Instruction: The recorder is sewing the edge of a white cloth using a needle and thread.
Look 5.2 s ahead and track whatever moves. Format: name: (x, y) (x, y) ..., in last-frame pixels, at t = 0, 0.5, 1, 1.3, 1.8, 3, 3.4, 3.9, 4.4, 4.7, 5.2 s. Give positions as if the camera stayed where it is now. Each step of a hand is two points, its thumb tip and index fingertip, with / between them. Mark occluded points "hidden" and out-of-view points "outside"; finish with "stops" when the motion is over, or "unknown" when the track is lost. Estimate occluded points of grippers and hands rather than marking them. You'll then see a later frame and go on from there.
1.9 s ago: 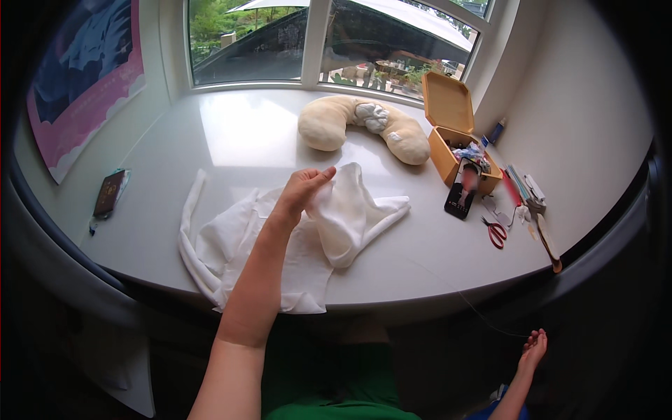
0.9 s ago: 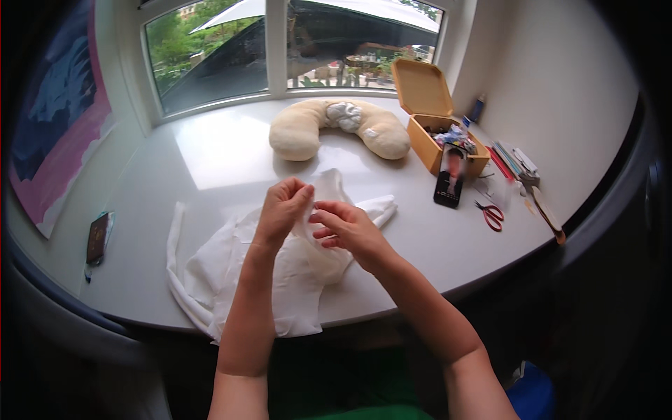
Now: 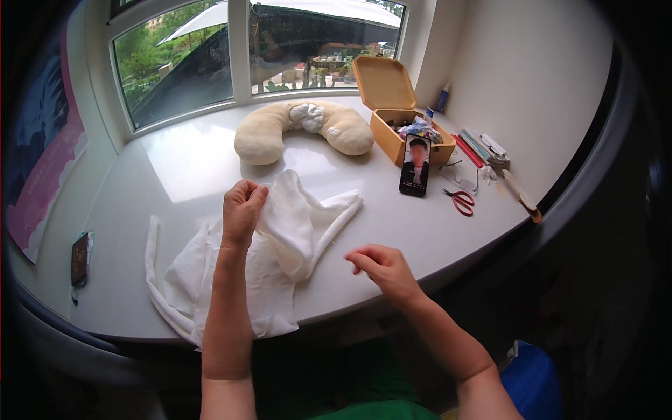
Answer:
white cloth: (271, 252) (272, 250) (271, 250) (270, 251) (265, 247) (274, 251) (278, 251) (276, 243) (288, 236) (293, 229) (282, 246)
sewing needle with thread: (349, 259) (464, 318) (491, 334) (503, 314) (392, 200) (309, 180) (312, 177) (341, 155) (362, 145) (351, 148) (317, 172)
left hand: (265, 185)/(266, 194) (253, 182)/(254, 191) (251, 182)/(251, 191) (255, 183)/(255, 190) (235, 180)/(248, 182) (290, 193)/(291, 196) (294, 199)/(294, 194) (264, 191)/(269, 187) (301, 172)/(307, 168) (264, 145)/(266, 161) (295, 198)/(287, 183)
right hand: (356, 256)/(349, 259) (467, 318)/(464, 318) (495, 329)/(493, 331) (513, 313)/(512, 314) (405, 197)/(395, 202) (312, 189)/(299, 177) (312, 188)/(319, 191) (341, 154)/(344, 165) (364, 140)/(362, 152) (351, 146)/(351, 159) (316, 169)/(319, 183)

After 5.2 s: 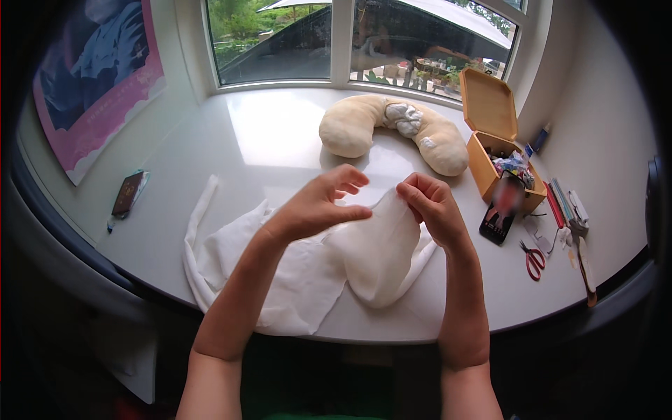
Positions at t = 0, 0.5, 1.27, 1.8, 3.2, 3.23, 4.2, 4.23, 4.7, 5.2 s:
sewing needle with thread: (400, 187) (388, 194) (381, 192) (371, 207) (371, 210) (371, 210) (372, 213) (372, 213) (375, 214) (377, 214)
left hand: (368, 209)/(364, 188) (367, 207)/(368, 208) (356, 199)/(358, 199) (360, 203)/(364, 205) (360, 212)/(356, 213) stops
right hand: (400, 183)/(399, 200) (391, 192)/(392, 207) (394, 203)/(392, 194) (387, 216)/(383, 208) (382, 217)/(380, 216) (382, 216)/(380, 216) (384, 217)/(377, 220) (384, 217)/(377, 220) (386, 220)/(378, 222) (388, 216)/(383, 220)

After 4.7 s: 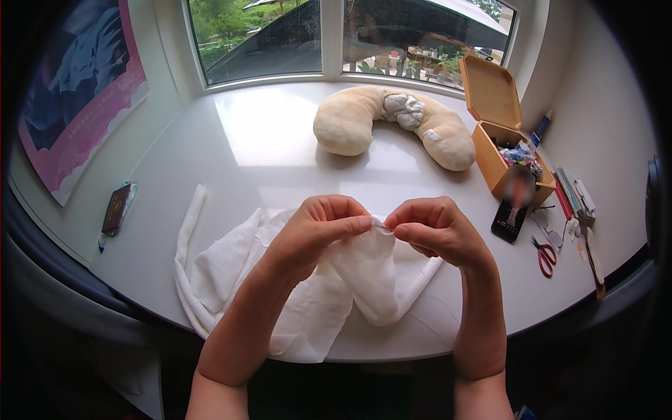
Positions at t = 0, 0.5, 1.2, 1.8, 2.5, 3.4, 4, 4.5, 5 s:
sewing needle with thread: (383, 224) (386, 223) (378, 225) (385, 221) (401, 210) (389, 216) (385, 222) stops
left hand: (370, 220)/(369, 225) (367, 220)/(363, 226) (373, 230)/(372, 231) (365, 217)/(362, 222) (341, 197)/(342, 203) (373, 226)/(366, 222) (362, 210)/(358, 217) stops
right hand: (396, 230)/(387, 231) (398, 224)/(392, 228) (388, 228)/(384, 231) (397, 224)/(386, 228) (411, 213)/(401, 216) (400, 220)/(391, 223) (398, 225)/(383, 226) (401, 228)/(382, 226) (401, 228)/(391, 230)

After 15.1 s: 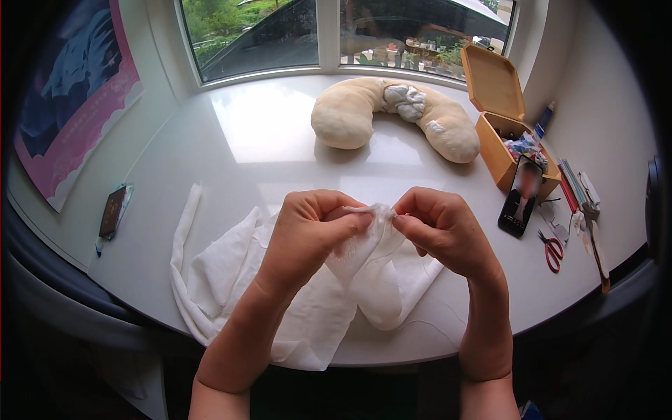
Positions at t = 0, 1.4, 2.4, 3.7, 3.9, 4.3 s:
sewing needle with thread: (392, 214) (392, 223) (371, 205) (560, 368) (570, 371) (572, 382)
left hand: (367, 219)/(370, 216) (372, 223)/(375, 225) (370, 209)/(371, 211) (343, 184)/(345, 187) (340, 182)/(342, 185) (337, 178)/(339, 181)
right hand: (397, 219)/(396, 226) (397, 225)/(391, 229) (382, 216)/(397, 191) (567, 370)/(568, 362) (570, 376)/(572, 368) (573, 385)/(573, 378)

